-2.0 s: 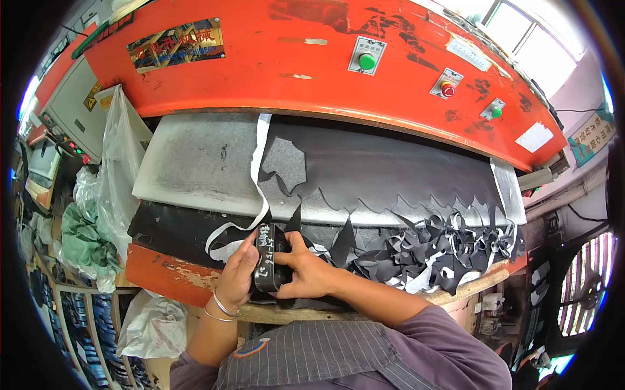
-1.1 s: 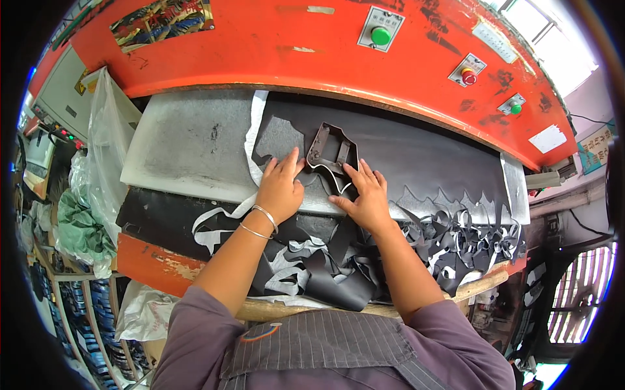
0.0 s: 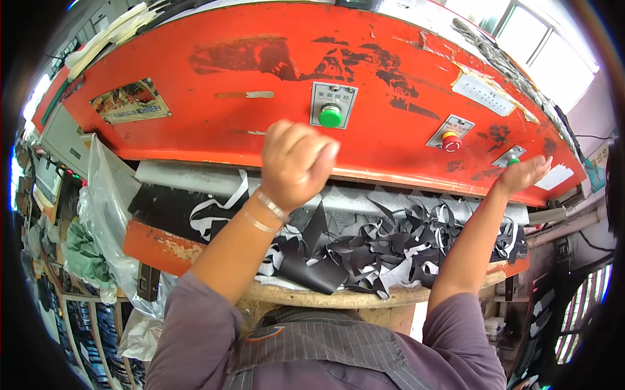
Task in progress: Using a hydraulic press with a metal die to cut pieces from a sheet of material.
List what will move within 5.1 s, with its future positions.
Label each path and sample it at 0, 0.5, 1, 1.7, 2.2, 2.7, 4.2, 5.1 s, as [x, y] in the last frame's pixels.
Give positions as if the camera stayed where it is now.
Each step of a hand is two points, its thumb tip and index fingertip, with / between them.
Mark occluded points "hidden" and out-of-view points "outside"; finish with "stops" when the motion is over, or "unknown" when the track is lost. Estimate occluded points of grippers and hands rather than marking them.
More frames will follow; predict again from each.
metal cutting die: hidden hidden hidden [286, 221] [349, 167] [347, 166] hidden [353, 176]
sliding press table with white board and wooden handle: [327, 219] [317, 219] [310, 223] [329, 220] [329, 220] [329, 220] [329, 220] [341, 224]
left hand: [329, 139]/[326, 141] [278, 293]/[270, 295] [276, 294]/[268, 292] [276, 225]/[270, 194] [277, 208]/[275, 172] [318, 185]/[315, 153] [358, 161]/[345, 173] [365, 305]/[354, 301]
right hand: [535, 153]/[542, 151] [328, 319]/[330, 297] [322, 308]/[324, 289] [281, 237]/[279, 220] [349, 184]/[350, 166] [358, 201]/[369, 156] [543, 165]/[556, 163] [388, 272]/[385, 252]

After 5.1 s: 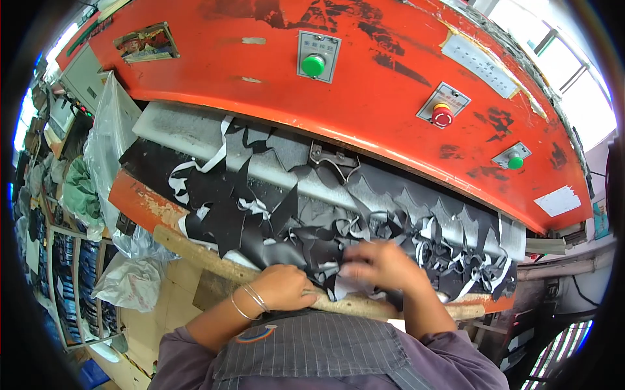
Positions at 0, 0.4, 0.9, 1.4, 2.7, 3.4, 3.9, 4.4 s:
metal cutting die: [333, 158] [324, 147] [342, 185] [370, 154] [375, 168] [375, 168] [375, 168] [370, 164]
sliding press table with white board and wooden handle: [317, 210] [340, 181] [340, 181] [340, 181] [340, 181] [334, 221] [326, 209] [342, 211]
cut leather piece with white backing: hidden hidden [303, 243] [316, 225] stops
left hand: [316, 301]/[308, 293] [292, 208]/[293, 183] [284, 241]/[281, 226] [337, 178]/[335, 145] [340, 139]/[342, 124] [323, 295]/[317, 290] [328, 297]/[317, 289] [338, 221]/[340, 200]
right hand: [348, 273]/[351, 249] [321, 176]/[325, 151] [343, 212]/[347, 193] [377, 185]/[390, 151] [465, 168]/[487, 153] [334, 314]/[341, 291] [344, 301]/[347, 286] [369, 185]/[378, 164]

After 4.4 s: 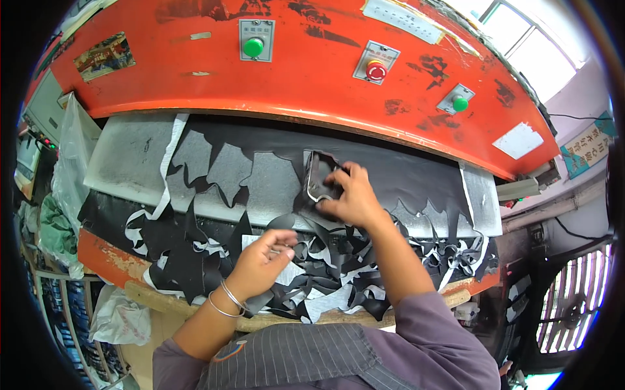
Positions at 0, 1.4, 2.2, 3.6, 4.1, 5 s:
metal cutting die: [322, 177] [375, 174] [391, 196] [394, 189] [410, 237] [417, 177]
left hand: [294, 258]/[292, 233] [350, 205]/[342, 171] [283, 148]/[280, 139] [370, 238]/[356, 228] [368, 264]/[363, 222] [386, 213]/[379, 181]
right hand: [322, 207]/[329, 181] [387, 210]/[393, 184] [484, 164]/[502, 147] [381, 223]/[385, 194] [396, 260]/[388, 239] [410, 203]/[417, 179]

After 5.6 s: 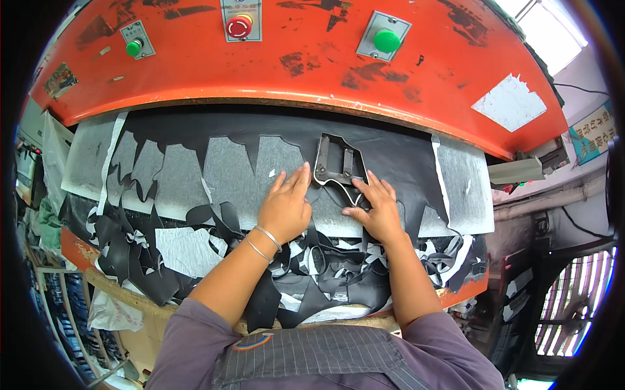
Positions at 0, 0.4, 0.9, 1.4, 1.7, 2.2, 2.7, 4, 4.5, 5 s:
metal cutting die: [340, 166] [332, 177] [338, 187] [344, 199] [349, 207] [349, 175] [365, 272] [389, 175] [384, 175] [384, 175]
sliding press table with white board and wooden handle: [283, 224] [283, 224] [283, 224] [283, 238] [295, 232] [301, 222] stops
cut leather piece with white backing: hidden hidden hidden hidden hidden hidden [360, 228] [331, 277] stops
left hand: [301, 201]/[302, 163] [295, 202]/[289, 164] [108, 164]/[115, 171] [324, 344]/[320, 336] [330, 337]/[316, 331] [326, 245]/[314, 242] [347, 263]/[334, 232] [357, 213]/[347, 173] [341, 201]/[323, 164] [81, 141]/[99, 156]
right hand: [343, 215]/[356, 181] [342, 220]/[359, 179] [374, 193]/[392, 187] [331, 343]/[331, 331] [339, 343]/[339, 332] [341, 198]/[347, 170] [361, 288]/[348, 262] [387, 216]/[400, 180] [386, 222]/[410, 179] [393, 178]/[426, 167]

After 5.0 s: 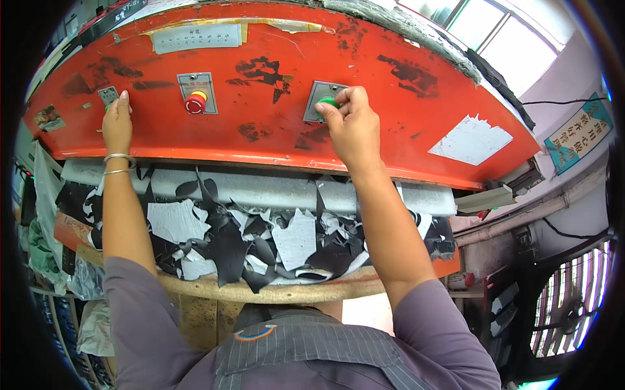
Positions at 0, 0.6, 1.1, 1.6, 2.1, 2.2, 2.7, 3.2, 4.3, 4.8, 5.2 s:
metal cutting die: [336, 155] [336, 155] [336, 155] [335, 179] [368, 168] [366, 168] [371, 172] [370, 171] hidden hidden [368, 168]
sliding press table with white board and wooden handle: [259, 214] [266, 217] [292, 206] [320, 210] [320, 210] [320, 210] [320, 210] [320, 210] [286, 216] [287, 211] [236, 201]
black cut leather piece: hidden hidden hidden hidden [340, 264] [340, 264] [340, 264] [340, 264] [340, 264] [344, 264] [356, 276]
left hand: [120, 96]/[124, 115] [303, 291]/[296, 288] [304, 269]/[295, 273] [331, 188]/[319, 161] [340, 225]/[337, 192] [345, 202]/[339, 172] [349, 182]/[344, 158] [347, 179]/[342, 157] [234, 251]/[233, 239] [339, 259]/[332, 231] [343, 271]/[349, 262]
right hand: [318, 113]/[341, 107] [322, 300]/[321, 288] [333, 211]/[337, 185] [343, 194]/[339, 185] [376, 188]/[374, 166] [375, 188]/[373, 165] [386, 194]/[393, 167] [384, 193]/[390, 166] [345, 293]/[356, 279] [361, 297]/[366, 281] [374, 204]/[376, 171]

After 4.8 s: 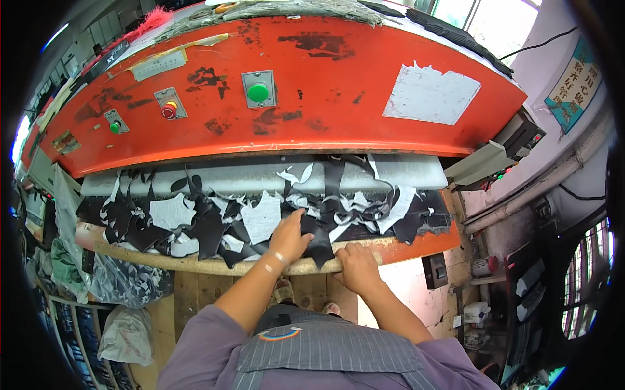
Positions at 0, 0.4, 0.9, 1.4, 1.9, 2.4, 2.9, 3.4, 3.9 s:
metal cutting die: hidden [336, 147] [353, 203] [352, 230] hidden hidden hidden hidden hidden
sliding press table with white board and wooden handle: [269, 200] [243, 206] stops
cut leather piece with white backing: [172, 212] [172, 212] [172, 212] [172, 212] [172, 212] [172, 212] [162, 220] hidden hidden
cut leather piece with white backing: [261, 217] [261, 217] [261, 217] [266, 226] [271, 235] hidden hidden hidden hidden
black cut leather piece: [315, 242] [314, 248] [302, 247] [291, 246] [236, 253] [132, 230] [137, 233] [123, 219] [111, 221]
dark cut leather piece: hidden hidden hidden hidden hidden hidden hidden [181, 231] [175, 219]
left hand: [310, 237]/[300, 210] [299, 242]/[304, 233] [341, 216]/[340, 210] [276, 245]/[261, 236] [228, 248]/[221, 242] [129, 232]/[125, 232] [133, 233]/[127, 230] [119, 218]/[115, 218] [104, 224]/[102, 224]
right hand: [338, 277]/[340, 259] [342, 181]/[342, 149] [366, 229]/[355, 201] [363, 259]/[358, 237] [291, 255]/[276, 227] [280, 236]/[278, 229] [174, 231]/[176, 221] [180, 233]/[177, 215] [178, 214]/[183, 203]

